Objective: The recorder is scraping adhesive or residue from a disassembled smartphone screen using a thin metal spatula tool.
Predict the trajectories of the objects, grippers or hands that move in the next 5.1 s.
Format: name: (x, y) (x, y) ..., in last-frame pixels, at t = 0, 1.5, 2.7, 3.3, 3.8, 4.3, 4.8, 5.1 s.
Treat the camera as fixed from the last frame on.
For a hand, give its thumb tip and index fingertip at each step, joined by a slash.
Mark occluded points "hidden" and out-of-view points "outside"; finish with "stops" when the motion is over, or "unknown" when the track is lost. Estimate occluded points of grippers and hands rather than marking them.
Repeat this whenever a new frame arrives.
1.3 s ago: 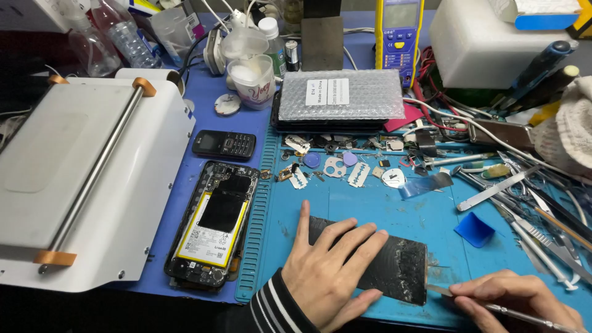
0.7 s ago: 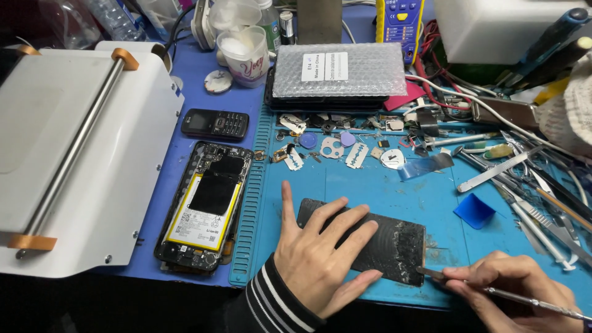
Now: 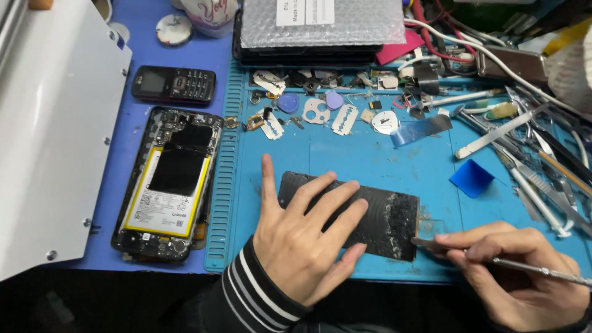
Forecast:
thin metal spatula: (504, 263) (482, 254) (490, 277) (477, 277) (482, 278) (494, 280) (480, 279) (478, 279)
black smartphone screen panel: (349, 216) (350, 223) (334, 209) stops
left hand: (360, 250)/(362, 202) (364, 257)/(364, 207) (342, 242)/(345, 200) (344, 239)/(345, 198) (348, 237)/(347, 197) (348, 238)/(345, 198) (348, 238)/(348, 197) (350, 238)/(350, 197)
right hand: (461, 262)/(482, 252) (451, 258)/(465, 241) (492, 288)/(497, 270) (485, 292)/(487, 271) (487, 287)/(493, 266) (495, 283)/(504, 266) (481, 295)/(488, 273) (480, 295)/(487, 276)

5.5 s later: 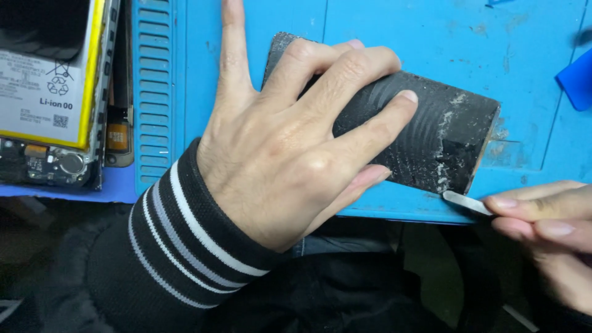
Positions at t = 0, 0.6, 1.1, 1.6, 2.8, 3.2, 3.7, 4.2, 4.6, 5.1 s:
right hand: (514, 233)/(552, 218) (506, 235)/(546, 223) (521, 236)/(555, 221) (516, 233)/(553, 217) (506, 231)/(548, 209) (488, 229)/(532, 223) (494, 232)/(534, 223) (507, 230)/(548, 213) (490, 229)/(530, 217) (506, 230)/(548, 215)

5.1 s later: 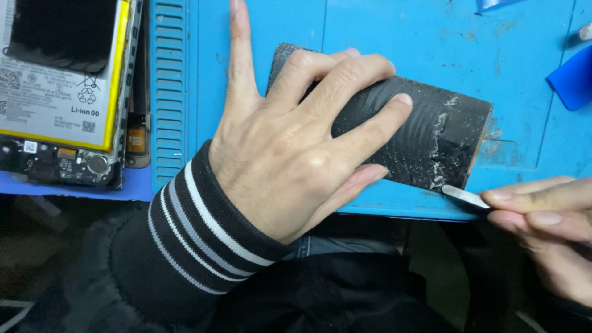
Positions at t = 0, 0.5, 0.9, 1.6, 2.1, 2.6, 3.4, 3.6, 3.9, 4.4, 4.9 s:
thin metal spatula: (527, 216) (522, 221) (526, 216) (518, 216) (523, 215) (527, 216) (532, 214) (522, 215) (522, 214) (523, 214) (537, 208)
right hand: (506, 228)/(543, 211) (501, 229)/(531, 212) (507, 228)/(539, 211) (498, 226)/(532, 209) (501, 224)/(534, 206) (503, 225)/(538, 204) (512, 221)/(545, 202) (494, 224)/(527, 208) (497, 219)/(528, 205) (498, 219)/(525, 207) (515, 201)/(520, 193)

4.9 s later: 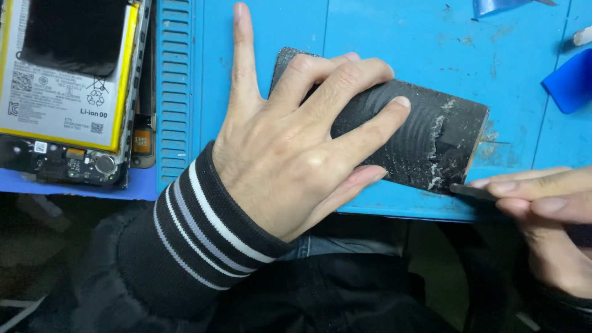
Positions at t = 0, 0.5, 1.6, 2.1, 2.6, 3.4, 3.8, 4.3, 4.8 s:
thin metal spatula: (535, 207) (538, 205) (520, 217) (517, 219) (530, 223) (520, 222) (513, 220) (520, 223) (519, 221)
right hand: (513, 201)/(517, 193) (527, 200)/(547, 190) (494, 201)/(497, 213) (495, 207)/(517, 215) (502, 205)/(510, 207) (494, 209)/(520, 223) (487, 212)/(512, 217) (491, 218)/(532, 221) (493, 206)/(504, 216)

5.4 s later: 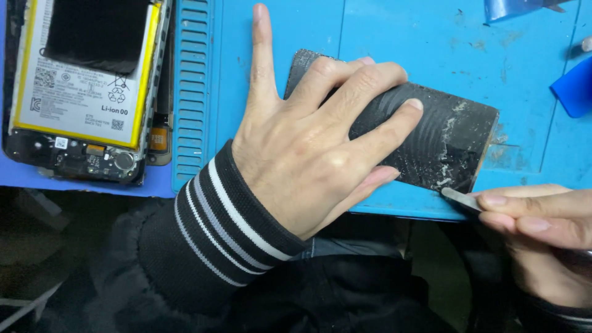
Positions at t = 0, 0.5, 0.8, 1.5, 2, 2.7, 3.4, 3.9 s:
right hand: (497, 221)/(534, 226) (491, 218)/(520, 228) (493, 210)/(508, 221) (487, 210)/(521, 216) (497, 205)/(502, 207) (494, 206)/(507, 212) (508, 213)/(528, 217) (500, 222)/(541, 223)

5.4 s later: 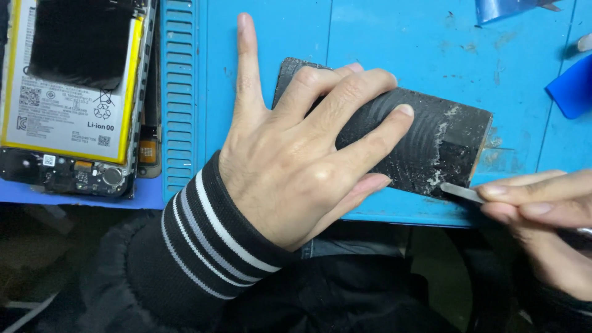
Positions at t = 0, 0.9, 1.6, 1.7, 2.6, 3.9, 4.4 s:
right hand: (501, 218)/(536, 197) (494, 218)/(521, 204) (502, 224)/(534, 209) (486, 220)/(517, 210) (484, 218)/(514, 212) (485, 218)/(515, 216) (485, 210)/(513, 213)

